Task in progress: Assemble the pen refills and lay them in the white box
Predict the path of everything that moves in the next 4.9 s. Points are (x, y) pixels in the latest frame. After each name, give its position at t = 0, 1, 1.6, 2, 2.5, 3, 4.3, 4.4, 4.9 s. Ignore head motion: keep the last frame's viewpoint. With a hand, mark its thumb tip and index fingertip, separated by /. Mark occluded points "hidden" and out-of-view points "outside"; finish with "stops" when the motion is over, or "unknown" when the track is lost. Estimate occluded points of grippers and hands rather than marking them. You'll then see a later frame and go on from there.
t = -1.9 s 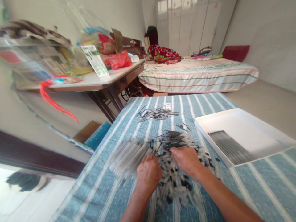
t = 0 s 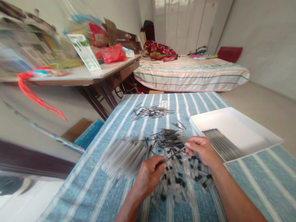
translucent pen barrel: (160, 163) (157, 151) (159, 153) (161, 155) (167, 161) (168, 164) stops
small pen tip cone: hidden hidden hidden (176, 153) (173, 155) (172, 159) (171, 164) (170, 162) (171, 161)
left hand: (164, 164)/(167, 166) (158, 158)/(158, 145) (160, 159)/(161, 150) (163, 161)/(165, 151) (169, 168)/(172, 160) (171, 170)/(174, 168) (172, 175)/(172, 174) stops
right hand: (186, 144)/(187, 149) (189, 158)/(187, 159) (181, 158)/(180, 160) (179, 155)/(178, 159) (175, 157)/(172, 159) (174, 161)/(172, 163) (172, 165)/(185, 175) (172, 162)/(184, 173) (172, 164)/(177, 170)

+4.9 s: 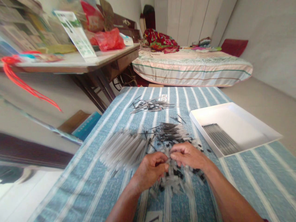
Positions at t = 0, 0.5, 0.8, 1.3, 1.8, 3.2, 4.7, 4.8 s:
translucent pen barrel: (166, 159) (166, 159) (166, 159) (166, 159) (166, 157) (162, 149) (146, 144) (146, 144)
small pen tip cone: (170, 154) (168, 154) (168, 153) (168, 155) (168, 152) hidden (157, 153) (158, 152)
left hand: (169, 166)/(169, 166) (168, 166)/(168, 164) (168, 165)/(168, 166) (167, 164)/(168, 165) (165, 161)/(168, 162) (167, 155)/(167, 155) (153, 145)/(151, 144) (152, 144)/(150, 145)
right hand: (170, 157)/(175, 163) (168, 155)/(177, 163) (169, 153)/(178, 163) (169, 156)/(173, 160) (168, 153)/(175, 160) (163, 150)/(167, 154) (186, 151)/(184, 152) (184, 152)/(184, 153)

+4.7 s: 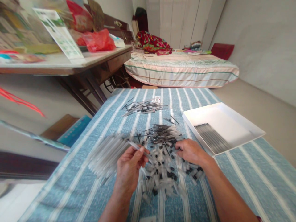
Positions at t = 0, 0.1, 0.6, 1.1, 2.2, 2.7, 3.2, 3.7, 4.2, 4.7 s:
translucent pen barrel: (138, 148) (138, 148) (134, 149) (132, 150) (134, 153) (138, 152) (175, 130) (210, 133) (212, 131) (211, 131)
clear pen cap with black end: hidden (176, 150) (167, 157) (159, 157) (155, 155) (158, 152) (190, 139) hidden hidden hidden
left hand: (145, 149)/(143, 148) (144, 148)/(142, 149) (142, 148)/(139, 148) (142, 150)/(138, 150) (145, 152)/(144, 155) (147, 150)/(146, 152) (156, 152)/(155, 148) (162, 155)/(160, 153) (162, 157)/(161, 154) (161, 157)/(160, 155)
right hand: (179, 153)/(178, 154) (178, 153)/(177, 155) (168, 159)/(168, 159) (162, 161)/(163, 160) (159, 159)/(161, 160) (158, 155)/(159, 158) (186, 137)/(185, 141) (216, 137)/(215, 142) (216, 139)/(218, 144) (216, 139)/(217, 144)

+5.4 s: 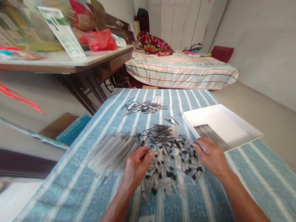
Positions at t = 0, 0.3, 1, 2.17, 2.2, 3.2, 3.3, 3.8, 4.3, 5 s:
translucent pen barrel: hidden hidden hidden (147, 157) (147, 157) (148, 153) (147, 152) (134, 146) (130, 145) (153, 154)
black ink pen refill: hidden hidden hidden hidden hidden (164, 160) (164, 160) (172, 151) (163, 156) (175, 142)
left hand: (152, 153)/(152, 151) (143, 151)/(144, 147) (141, 161)/(145, 159) (151, 156)/(152, 156) (151, 156)/(152, 156) (152, 154)/(149, 155) (152, 155)/(148, 155) (139, 148)/(132, 149) (136, 147)/(128, 148) (155, 157)/(153, 157)
right hand: (195, 144)/(194, 146) (166, 153)/(167, 155) (167, 155)/(169, 155) (168, 158)/(170, 160) (168, 159)/(170, 161) (170, 163)/(170, 165) (170, 163)/(170, 165) (170, 152)/(168, 153) (160, 159)/(159, 162) (186, 137)/(182, 143)

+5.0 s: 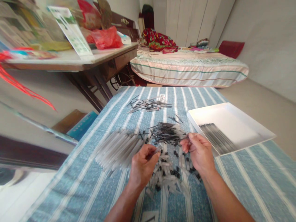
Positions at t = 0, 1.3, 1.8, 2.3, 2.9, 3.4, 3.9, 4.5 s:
translucent pen barrel: (157, 151) (155, 149) (160, 152) (163, 157) (165, 156) (164, 157) (165, 157) (166, 159)
small pen tip cone: hidden hidden (173, 150) (172, 154) (169, 153) (168, 153) (169, 155) (170, 157)
left hand: (159, 154)/(157, 154) (158, 154)/(154, 150) (163, 156)/(161, 156) (165, 160)/(164, 161) (166, 163)/(166, 164) (166, 163)/(166, 166) (166, 164)/(166, 165) (166, 167)/(167, 169)
right hand: (191, 135)/(187, 141) (178, 154)/(178, 157) (175, 152)/(174, 155) (174, 158)/(174, 155) (173, 156)/(170, 156) (172, 156)/(169, 159) (171, 159)/(168, 156) (170, 160)/(176, 166)

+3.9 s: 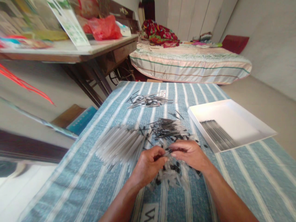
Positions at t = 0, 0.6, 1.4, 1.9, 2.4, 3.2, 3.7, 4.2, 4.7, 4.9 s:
translucent pen barrel: (165, 152) (166, 155) (166, 154) (166, 152) (166, 152) (167, 152) (157, 144) (148, 142) stops
left hand: (166, 159)/(166, 160) (166, 162)/(167, 164) (166, 161)/(166, 164) (166, 160)/(166, 162) (166, 160)/(165, 161) (168, 157)/(170, 161) (160, 150)/(158, 151) (154, 145)/(152, 147) (152, 144)/(151, 145) (152, 143)/(150, 144)
right hand: (171, 154)/(168, 152) (170, 155)/(176, 161) (170, 153)/(178, 162) (171, 152)/(176, 159) (172, 150)/(179, 161) (174, 148)/(181, 158) (181, 156)/(184, 159) (179, 158)/(179, 158) (171, 157)/(171, 158) (171, 157)/(171, 157)

